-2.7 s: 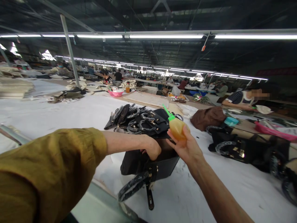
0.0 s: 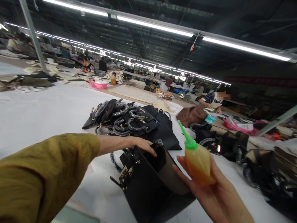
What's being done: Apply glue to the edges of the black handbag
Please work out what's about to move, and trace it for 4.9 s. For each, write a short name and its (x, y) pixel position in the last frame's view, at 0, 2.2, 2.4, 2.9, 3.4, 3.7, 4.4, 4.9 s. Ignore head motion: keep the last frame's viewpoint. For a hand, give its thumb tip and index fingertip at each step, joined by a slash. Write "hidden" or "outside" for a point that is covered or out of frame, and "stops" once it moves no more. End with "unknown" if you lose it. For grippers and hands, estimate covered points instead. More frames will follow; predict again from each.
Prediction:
black handbag with plastic-wrapped handles: hidden (128, 211) (128, 211) (128, 210) (128, 210) (130, 209) (132, 207) (135, 208)
yellow glue bottle with green nozzle: (199, 162) (234, 193) (229, 189) (223, 186) (222, 186) (219, 194) (223, 209) outside
right hand: (210, 154)/(196, 148) (241, 194)/(231, 175) (236, 192)/(230, 175) (229, 187)/(228, 172) (228, 189)/(228, 174) (224, 197)/(223, 182) (230, 214)/(225, 195) outside/(224, 212)

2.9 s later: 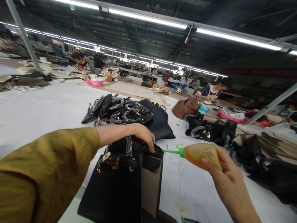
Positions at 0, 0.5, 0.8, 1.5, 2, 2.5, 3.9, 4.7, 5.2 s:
black handbag with plastic-wrapped handles: (124, 181) (124, 180) (126, 179) (128, 178) (129, 178) hidden (131, 167) (128, 184) (126, 186)
yellow glue bottle with green nozzle: (200, 156) (199, 156) (197, 163) (200, 173) (200, 188) (191, 196) (182, 179) (178, 187) (178, 189)
left hand: (154, 154)/(148, 152) (154, 154)/(149, 152) (155, 153)/(149, 151) (156, 150)/(150, 149) (157, 149)/(153, 148) unknown
right hand: (204, 156)/(206, 146) (202, 157)/(206, 148) (199, 163)/(201, 154) (203, 175)/(203, 164) (202, 190)/(201, 176) (192, 197)/(194, 184) (185, 179)/(185, 173) (179, 188)/(180, 180) (178, 190)/(180, 181)

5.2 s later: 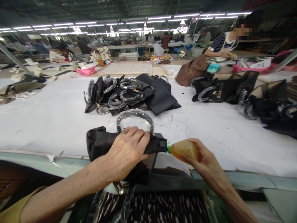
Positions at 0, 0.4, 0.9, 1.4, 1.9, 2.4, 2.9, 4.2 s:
yellow glue bottle with green nozzle: (183, 151) (182, 150) (184, 151) (181, 147) (185, 152) (188, 161) (192, 167) (195, 186)
right hand: (182, 152)/(185, 144) (181, 150)/(184, 143) (185, 148)/(187, 143) (180, 147)/(183, 141) (185, 151)/(186, 145) (188, 157)/(187, 153) (192, 163)/(190, 158) (198, 180)/(191, 175)

